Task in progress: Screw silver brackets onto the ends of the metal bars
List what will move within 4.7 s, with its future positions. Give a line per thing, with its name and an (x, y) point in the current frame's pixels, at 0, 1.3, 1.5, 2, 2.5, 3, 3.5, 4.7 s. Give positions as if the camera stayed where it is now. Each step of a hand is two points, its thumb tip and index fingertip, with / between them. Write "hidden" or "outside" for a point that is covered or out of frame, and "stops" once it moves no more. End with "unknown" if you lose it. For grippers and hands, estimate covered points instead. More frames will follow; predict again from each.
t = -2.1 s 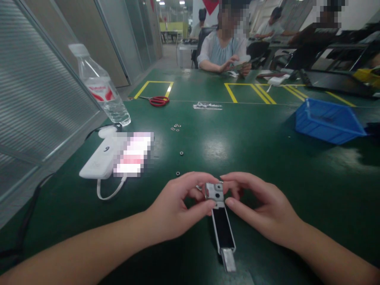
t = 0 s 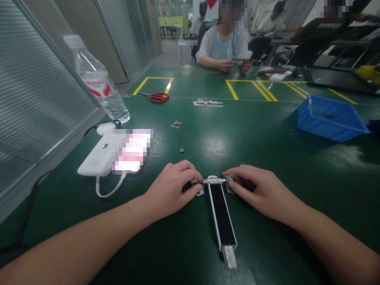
left hand: (199, 186)/(202, 183) (200, 190)/(202, 184) (200, 186)/(202, 184) (201, 195)/(202, 182) (200, 195)/(203, 181) (201, 196)/(203, 182) (200, 195)/(203, 182) (179, 173)/(182, 172)
right hand: (230, 182)/(222, 180) (225, 185)/(217, 179) (226, 185)/(218, 179) (227, 189)/(221, 175) (226, 189)/(222, 179) (226, 188)/(220, 178) (227, 187)/(219, 178) (231, 178)/(223, 179)

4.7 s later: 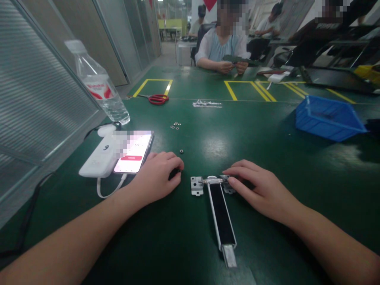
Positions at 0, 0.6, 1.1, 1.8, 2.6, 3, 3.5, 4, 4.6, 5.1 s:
small metal nut: (180, 172) (198, 180) (199, 182) stops
left hand: (178, 173)/(181, 173) (193, 181)/(198, 183) (196, 183)/(200, 185) (196, 183)/(200, 183) (196, 183)/(201, 183) (196, 183)/(200, 184) (196, 182)/(200, 181) (197, 185)/(199, 183) stops

